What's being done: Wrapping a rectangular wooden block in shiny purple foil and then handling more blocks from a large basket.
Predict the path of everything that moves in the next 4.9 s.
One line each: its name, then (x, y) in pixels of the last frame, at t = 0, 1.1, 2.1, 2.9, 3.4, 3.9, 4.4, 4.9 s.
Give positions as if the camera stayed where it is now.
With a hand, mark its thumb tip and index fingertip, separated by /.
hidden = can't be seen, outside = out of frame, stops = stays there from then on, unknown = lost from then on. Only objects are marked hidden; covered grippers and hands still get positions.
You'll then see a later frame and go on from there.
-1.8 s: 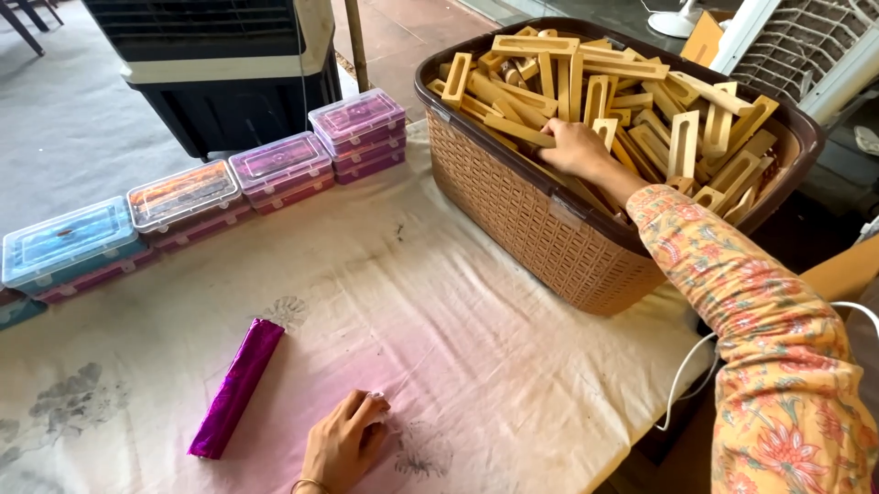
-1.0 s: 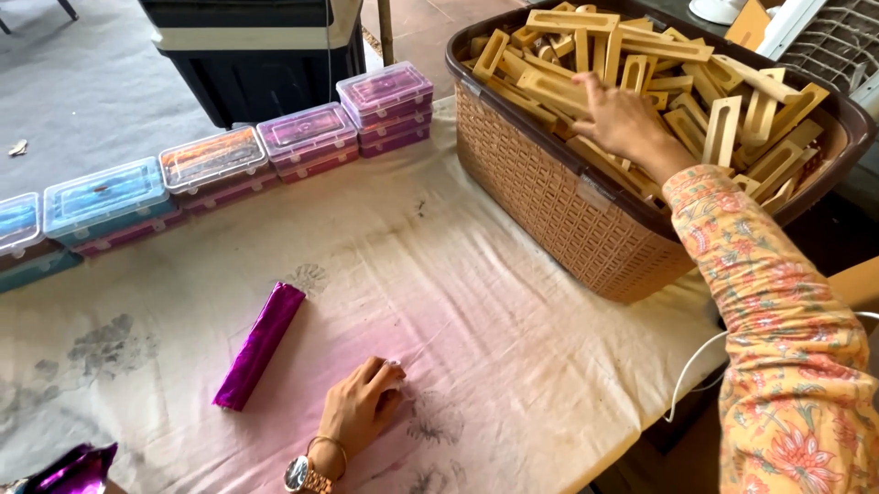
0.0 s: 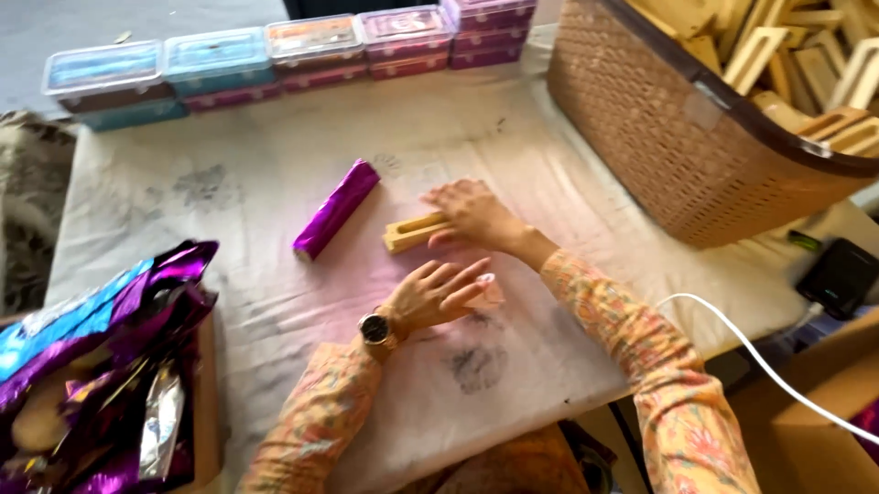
slotted wooden block: (420, 237) (439, 232) (447, 244) (455, 243) (467, 255) (448, 246) (449, 244) (464, 227)
slotted wooden block: (418, 225) (438, 218) (436, 222) (434, 223) stops
small pink-stained white cloth: (488, 291) (471, 213) (454, 230) (471, 212) (504, 225) (444, 229) (458, 226) (443, 242)
left hand: (472, 298)/(481, 268) (429, 242)/(419, 217) (425, 232)/(414, 223) (444, 247)/(430, 245) (447, 287)/(446, 248) (448, 272)/(418, 223) (446, 272)/(417, 220) (439, 270)/(433, 248)
right hand: (431, 244)/(423, 195) (474, 224)/(458, 209) (468, 240)/(453, 226) (488, 222)/(472, 209) (523, 229)/(500, 223) (461, 240)/(445, 230) (469, 240)/(459, 227) (459, 267)/(443, 248)

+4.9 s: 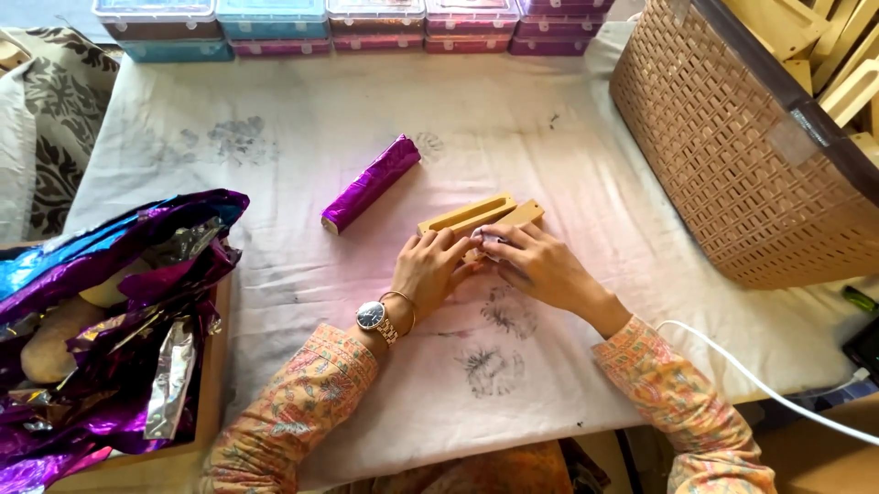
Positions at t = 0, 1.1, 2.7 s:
small pink-stained white cloth: (483, 237) (509, 250) (485, 237)
right hand: (497, 267)/(484, 244) outside (495, 254)/(480, 233)

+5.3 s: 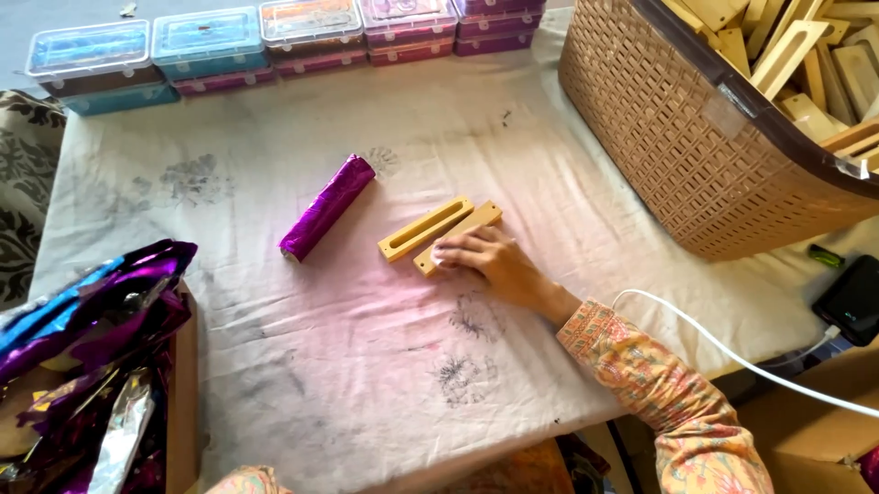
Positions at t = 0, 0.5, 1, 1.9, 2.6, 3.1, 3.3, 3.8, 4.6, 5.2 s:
small pink-stained white cloth: (441, 254) (464, 233) (465, 238) (419, 274) (476, 221) (480, 221) (448, 249) (451, 241) (470, 248) (480, 236)
right hand: (450, 269)/(438, 256) (473, 255)/(455, 242) (478, 252)/(461, 243) (448, 275)/(425, 266) (479, 241)/(466, 231) (483, 239)/(469, 230) (464, 263)/(447, 250) (461, 257)/(449, 242) (474, 247)/(459, 234) (486, 238)/(474, 224)

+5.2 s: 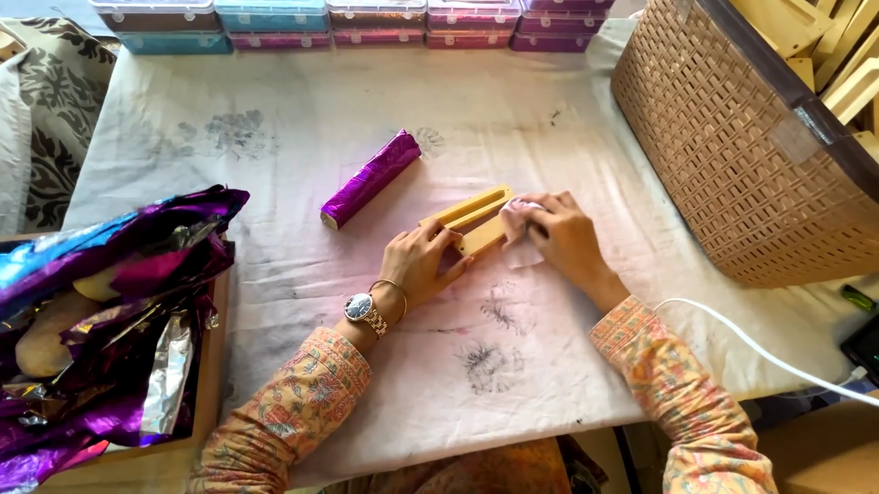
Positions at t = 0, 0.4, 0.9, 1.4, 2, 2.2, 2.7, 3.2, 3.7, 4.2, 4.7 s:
slotted wooden block: (490, 233) (506, 219) (507, 221) (505, 220) (488, 225) (501, 219) stops
small pink-stained white cloth: (518, 225) (474, 245) (478, 243) (478, 243) (511, 214) (483, 238) (463, 248) (466, 245) (467, 242) (477, 236) (485, 230)
left hand: (470, 258)/(453, 241) (465, 261)/(453, 239) (467, 259)/(458, 238) (465, 263)/(455, 237) (463, 247)/(460, 228) (457, 251)/(457, 230) (460, 251)/(457, 223) stops
right hand: (523, 228)/(514, 212) (481, 268)/(467, 240) (490, 255)/(479, 242) (490, 256)/(481, 244) (512, 230)/(502, 217) (497, 245)/(486, 233) (485, 258)/(467, 241) (487, 252)/(468, 238) (486, 252)/(472, 240) (491, 247)/(478, 233) (493, 243)/(483, 228)

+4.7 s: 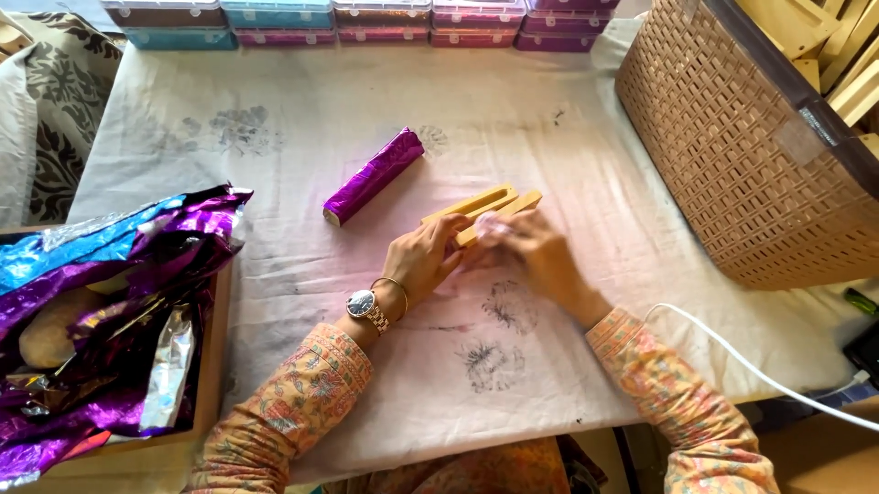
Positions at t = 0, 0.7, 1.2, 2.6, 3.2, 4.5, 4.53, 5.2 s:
small pink-stained white cloth: (490, 228) (467, 244) (475, 240) (529, 206) (522, 213) (476, 243) (485, 237) (519, 205)
right hand: (499, 241)/(488, 226) (488, 257)/(475, 241) (497, 249)/(481, 236) (530, 220)/(519, 212) (526, 224)/(518, 211) (492, 244)/(480, 234) (498, 238)/(487, 229) (522, 220)/(508, 207)

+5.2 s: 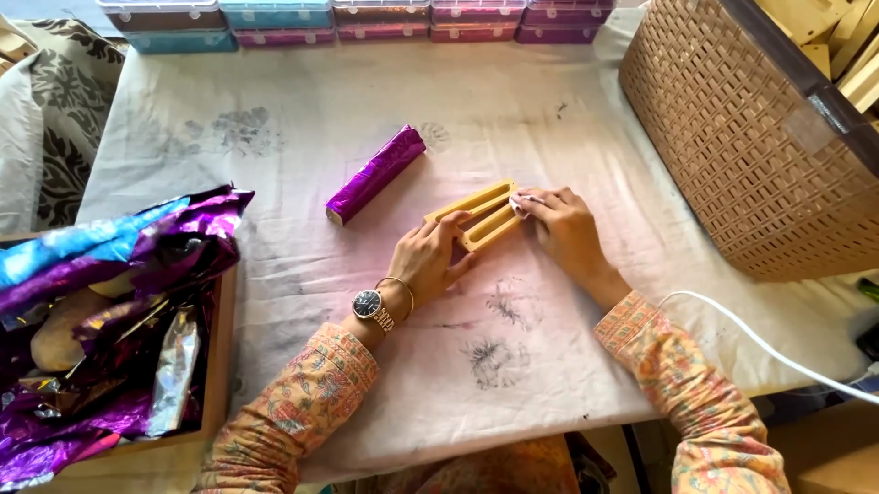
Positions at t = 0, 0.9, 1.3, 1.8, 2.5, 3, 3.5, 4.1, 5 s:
small pink-stained white cloth: (521, 203) (513, 218) (485, 239) (472, 248) (500, 225) (489, 226) (484, 233) (500, 227) (501, 218)
right hand: (524, 218)/(510, 206) (517, 228)/(509, 220) (497, 247)/(487, 236) (491, 254)/(475, 236) (507, 236)/(496, 226) (496, 240)/(483, 228) (499, 243)/(482, 229) (505, 239)/(497, 232) (519, 230)/(498, 214)

